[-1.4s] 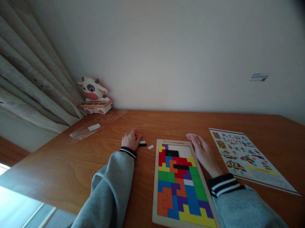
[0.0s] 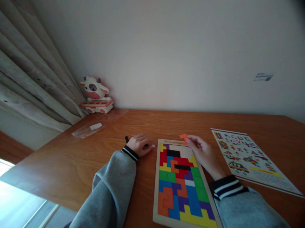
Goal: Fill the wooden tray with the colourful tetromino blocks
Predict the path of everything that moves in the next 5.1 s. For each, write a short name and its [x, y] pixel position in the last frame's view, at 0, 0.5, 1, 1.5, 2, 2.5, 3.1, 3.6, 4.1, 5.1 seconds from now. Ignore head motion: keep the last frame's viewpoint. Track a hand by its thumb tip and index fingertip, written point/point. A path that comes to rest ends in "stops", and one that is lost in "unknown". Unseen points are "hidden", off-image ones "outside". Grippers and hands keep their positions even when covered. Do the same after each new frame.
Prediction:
orange U-shaped block: [184, 139] [185, 139] [183, 144] [185, 139] [189, 138] [186, 147] [184, 153] [185, 155] stops
long black bar block: [142, 144] [143, 143] [146, 139] [145, 139] [148, 141] [148, 141] [148, 141] [149, 139] [174, 149] [187, 136]
left hand: [153, 146]/[153, 143] [137, 145]/[140, 142] [145, 145]/[146, 142] [146, 142]/[146, 139] [145, 142]/[148, 140] [145, 142]/[148, 140] [145, 142]/[148, 141] [146, 141]/[148, 139] [168, 151]/[167, 148] [132, 138]/[135, 139]
right hand: [187, 140]/[185, 138] [188, 141]/[186, 137] [186, 143]/[183, 141] [189, 140]/[187, 136] [189, 141]/[188, 136] [188, 145]/[188, 141] [185, 150]/[183, 150] [189, 141]/[186, 144] [179, 152]/[176, 147] [192, 138]/[190, 138]

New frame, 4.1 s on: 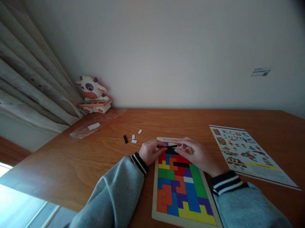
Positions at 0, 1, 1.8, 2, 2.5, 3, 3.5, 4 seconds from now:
long black bar block: [172, 146] [185, 134] [184, 134] [184, 134] [177, 140] [173, 145] [174, 144] [176, 144]
left hand: [166, 149]/[165, 146] [131, 137]/[134, 138] [137, 136]/[136, 137] [147, 143]/[148, 141] [153, 146]/[155, 144] [155, 145]/[157, 145] [162, 142]/[161, 141] [173, 146]/[174, 145]
right hand: [177, 149]/[174, 145] [190, 135]/[189, 136] [190, 136]/[188, 134] [190, 136]/[188, 134] [184, 141]/[181, 139] [178, 145]/[178, 149] [180, 143]/[175, 141] [188, 141]/[186, 140]

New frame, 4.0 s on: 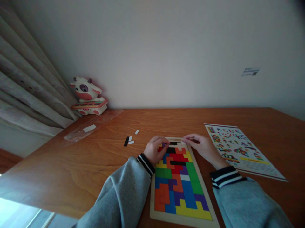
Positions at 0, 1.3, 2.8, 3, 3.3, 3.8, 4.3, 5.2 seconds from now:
short black bar block: [126, 141] hidden [165, 140] [175, 147] [173, 146] [173, 146] [167, 156] [167, 156]
left hand: [169, 145]/[171, 144] [138, 137]/[134, 135] [161, 142]/[161, 142] [171, 146]/[172, 146] [173, 148]/[174, 147] [169, 149]/[175, 145] [159, 145]/[161, 142] [152, 143]/[153, 140]

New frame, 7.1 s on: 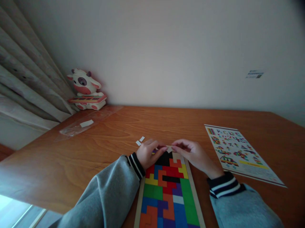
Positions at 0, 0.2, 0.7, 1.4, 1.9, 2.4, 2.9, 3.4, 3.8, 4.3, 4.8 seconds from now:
small white block: [142, 139] [142, 139] [142, 139] [147, 141] [152, 142] [164, 149] [177, 144] [177, 141] [175, 142] [172, 147] [178, 143]
small white block: [169, 149] [176, 154] [175, 158] stops
small white block: [139, 143] [139, 143] [139, 143] [139, 143] [139, 143] hidden hidden hidden [154, 137] [169, 146] [169, 141]
left hand: [165, 150]/[165, 148] [152, 144]/[153, 144] [145, 142]/[144, 138] [145, 143]/[146, 142] [150, 143]/[153, 141] [153, 151]/[153, 148] [142, 143]/[144, 141] [144, 140]/[147, 139] [152, 139]/[152, 136] [171, 151]/[172, 147] [167, 147]/[168, 148]
right hand: [173, 148]/[171, 148] [177, 149]/[175, 151] [174, 156]/[172, 153] [181, 142]/[178, 145] [178, 144]/[176, 145] [170, 149]/[168, 149] [179, 142]/[177, 142] [180, 142]/[179, 142] [179, 143]/[176, 142] [174, 149]/[171, 147] [179, 145]/[177, 149]

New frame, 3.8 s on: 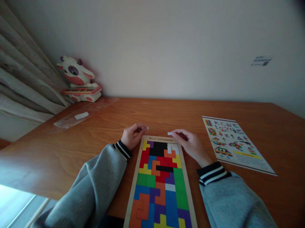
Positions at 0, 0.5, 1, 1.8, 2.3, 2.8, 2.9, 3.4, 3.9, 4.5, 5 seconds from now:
orange U-shaped block: [170, 155] [170, 155] [170, 155] [170, 155] [170, 155] [170, 155] [170, 155] [170, 155] [172, 150] [174, 139] [170, 135]
small white block: [170, 134] [165, 138] [172, 135] [176, 143] [175, 138] hidden hidden hidden hidden hidden hidden
small white block: [147, 129] [162, 137] [162, 133] [161, 129] [167, 134] [170, 136] [169, 135] [171, 137] [171, 137] [170, 132] [165, 128]
left hand: [146, 131]/[147, 127] [165, 142]/[167, 138] [162, 139]/[163, 139] [163, 131]/[161, 134] [168, 138]/[169, 138] [172, 143]/[172, 143] [171, 140]/[171, 142] [173, 142]/[174, 144] [172, 141]/[173, 143] [171, 137]/[172, 142] [168, 132]/[170, 136]
right hand: [173, 134]/[171, 133] [168, 140]/[166, 139] [173, 136]/[171, 140] [177, 147]/[176, 144] [178, 139]/[178, 138] [176, 140]/[175, 139] [175, 141]/[175, 138] [175, 153]/[177, 149] [175, 153]/[175, 147] [178, 141]/[180, 140] [174, 148]/[175, 141]

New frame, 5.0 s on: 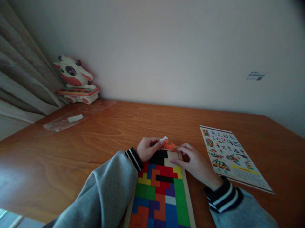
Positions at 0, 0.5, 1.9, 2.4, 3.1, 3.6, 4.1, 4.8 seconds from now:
small white block: hidden [177, 154] hidden [189, 148] [184, 149] hidden hidden hidden
yellow T-shaped block: [177, 170] [177, 170] [184, 154] stops
red puzzle block: [171, 172] [171, 172] [171, 172] [171, 172] [171, 172] [171, 172] [170, 161] [183, 153]
right hand: [171, 159]/[172, 152] [176, 154]/[175, 151] [187, 153]/[189, 156] [187, 147]/[187, 146] [184, 147]/[182, 144] [175, 159]/[169, 159] [169, 163]/[168, 157] [186, 145]/[187, 149]

